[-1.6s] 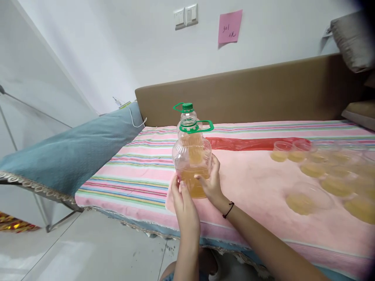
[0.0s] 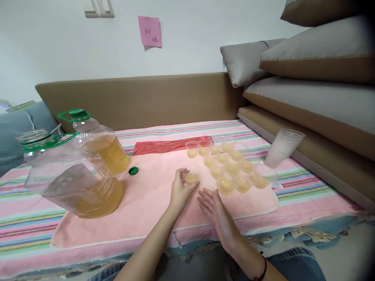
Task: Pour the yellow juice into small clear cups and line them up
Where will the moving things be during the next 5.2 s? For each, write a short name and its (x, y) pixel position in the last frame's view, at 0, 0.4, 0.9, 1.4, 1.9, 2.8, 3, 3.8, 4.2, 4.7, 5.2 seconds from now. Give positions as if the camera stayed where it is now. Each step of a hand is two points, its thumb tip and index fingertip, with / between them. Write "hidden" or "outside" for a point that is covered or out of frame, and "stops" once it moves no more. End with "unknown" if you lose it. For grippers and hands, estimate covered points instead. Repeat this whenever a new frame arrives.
small clear plastic cup: (191, 178) (194, 159) stops
stack of clear plastic cups: (286, 144) (286, 144) (286, 144) (286, 144) (286, 144) (299, 127) (320, 127) (300, 165) (302, 165) (300, 165) (299, 165)
left hand: (197, 182)/(188, 171) (200, 164)/(192, 157) (202, 162)/(190, 154) (193, 190)/(192, 190) (185, 194)/(184, 196) (191, 191)/(191, 193) stops
right hand: (216, 188)/(201, 189) (219, 186)/(201, 187) (217, 188)/(199, 190) (226, 186)/(212, 182) (301, 138)/(314, 132) (299, 124)/(333, 106) (321, 127)/(363, 105) (300, 166)/(333, 150) (303, 161)/(336, 143) (301, 161)/(335, 143) (302, 156)/(338, 137)

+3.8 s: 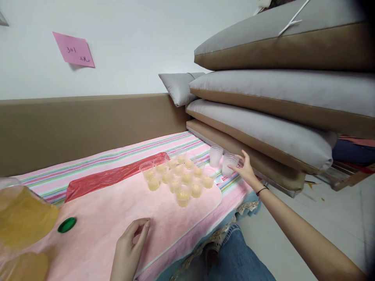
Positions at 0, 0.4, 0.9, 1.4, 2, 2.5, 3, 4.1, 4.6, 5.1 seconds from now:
few nested clear plastic cups: hidden hidden hidden (230, 160) (229, 155) (180, 213) (144, 210) (131, 238) (218, 154) (228, 162)
small clear plastic cup: hidden hidden hidden hidden hidden hidden (118, 219) (145, 235) (146, 223) (151, 223)
left hand: (150, 225)/(151, 226) (150, 224)/(151, 225) (149, 224)/(150, 225) (149, 225)/(151, 225) (155, 226)/(153, 221) (178, 244)/(174, 221) (101, 249)/(110, 231) (133, 263)/(134, 239) (137, 232)/(142, 222) (110, 228)/(125, 230)
right hand: (229, 166)/(242, 150) (229, 162)/(241, 145) (228, 162)/(241, 146) (227, 159)/(241, 141) (231, 153)/(246, 132) (187, 222)/(192, 175) (146, 214)/(164, 167) (131, 252)/(144, 184) (222, 153)/(237, 129) (228, 158)/(242, 143)

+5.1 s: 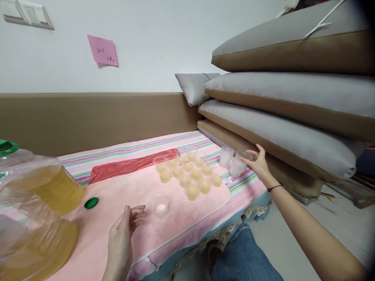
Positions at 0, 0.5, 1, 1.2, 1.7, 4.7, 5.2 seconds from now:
large uncapped juice bottle with pink label: (32, 237) (32, 237) (32, 237) (32, 237) (32, 237) (229, 264) (234, 266)
left hand: (132, 206)/(142, 210) (130, 209)/(138, 208) (135, 218)/(144, 215) (133, 219)/(142, 215) (135, 220)/(142, 216) outside/(210, 251) outside/(217, 255)
right hand: (239, 158)/(255, 145) (216, 173)/(222, 153) (167, 220)/(176, 197) (164, 224)/(173, 200) (167, 223)/(175, 200) (228, 248)/(216, 210) (226, 236)/(211, 212)

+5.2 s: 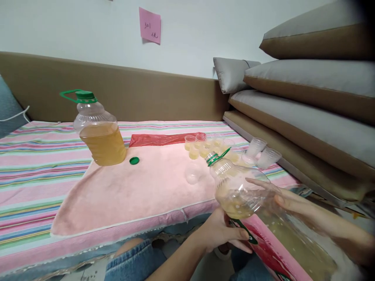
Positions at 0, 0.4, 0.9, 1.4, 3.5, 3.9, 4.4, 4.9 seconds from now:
large uncapped juice bottle with pink label: (268, 222) (266, 218) (266, 214) (267, 214) (260, 212) stops
left hand: (255, 241)/(252, 211) (255, 239)/(248, 204) (255, 236)/(249, 210) (252, 230)/(249, 209) (248, 227)/(250, 208) stops

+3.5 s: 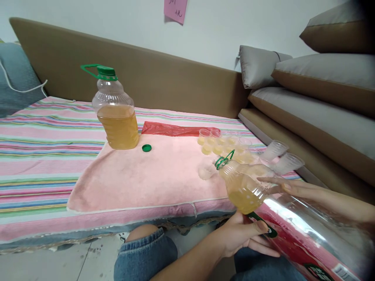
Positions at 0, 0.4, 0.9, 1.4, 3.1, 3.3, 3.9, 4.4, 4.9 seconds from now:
large uncapped juice bottle with pink label: (290, 220) (290, 219) (289, 219) (289, 220) (282, 214) (273, 209) (221, 178) (145, 143) (112, 144)
left hand: (274, 234)/(270, 212) (272, 231)/(269, 213) (272, 232)/(269, 212) (272, 232)/(268, 211) (267, 223)/(263, 208) (264, 222)/(252, 189) (199, 190)/(196, 163) (105, 171)/(105, 160) (109, 179)/(95, 167)

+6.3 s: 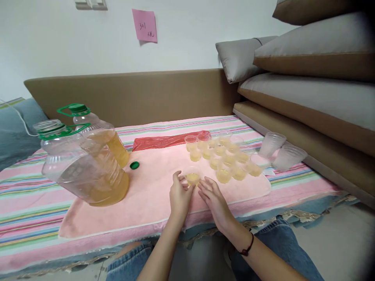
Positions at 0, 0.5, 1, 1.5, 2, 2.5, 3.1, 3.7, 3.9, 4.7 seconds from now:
small clear plastic cup: (193, 177) (201, 164) stops
small clear plastic cup: hidden hidden hidden hidden hidden (291, 150) (252, 150) (191, 183) (188, 185) (175, 196)
left hand: (193, 184)/(183, 171) (201, 172)/(192, 163) (204, 171)/(194, 163) (198, 173)/(191, 165) (200, 177)/(202, 179) (190, 181)/(191, 180) (183, 185)/(185, 184) (186, 199)/(185, 187) (185, 198)/(184, 187) (89, 200)/(91, 193)
right hand: (203, 187)/(205, 178) (203, 175)/(207, 167) (203, 173)/(206, 166) (213, 181)/(208, 175) (291, 150)/(316, 145) (287, 146)/(321, 138) (245, 156)/(274, 128) (188, 187)/(200, 163) (187, 190)/(197, 166) (135, 198)/(140, 168)

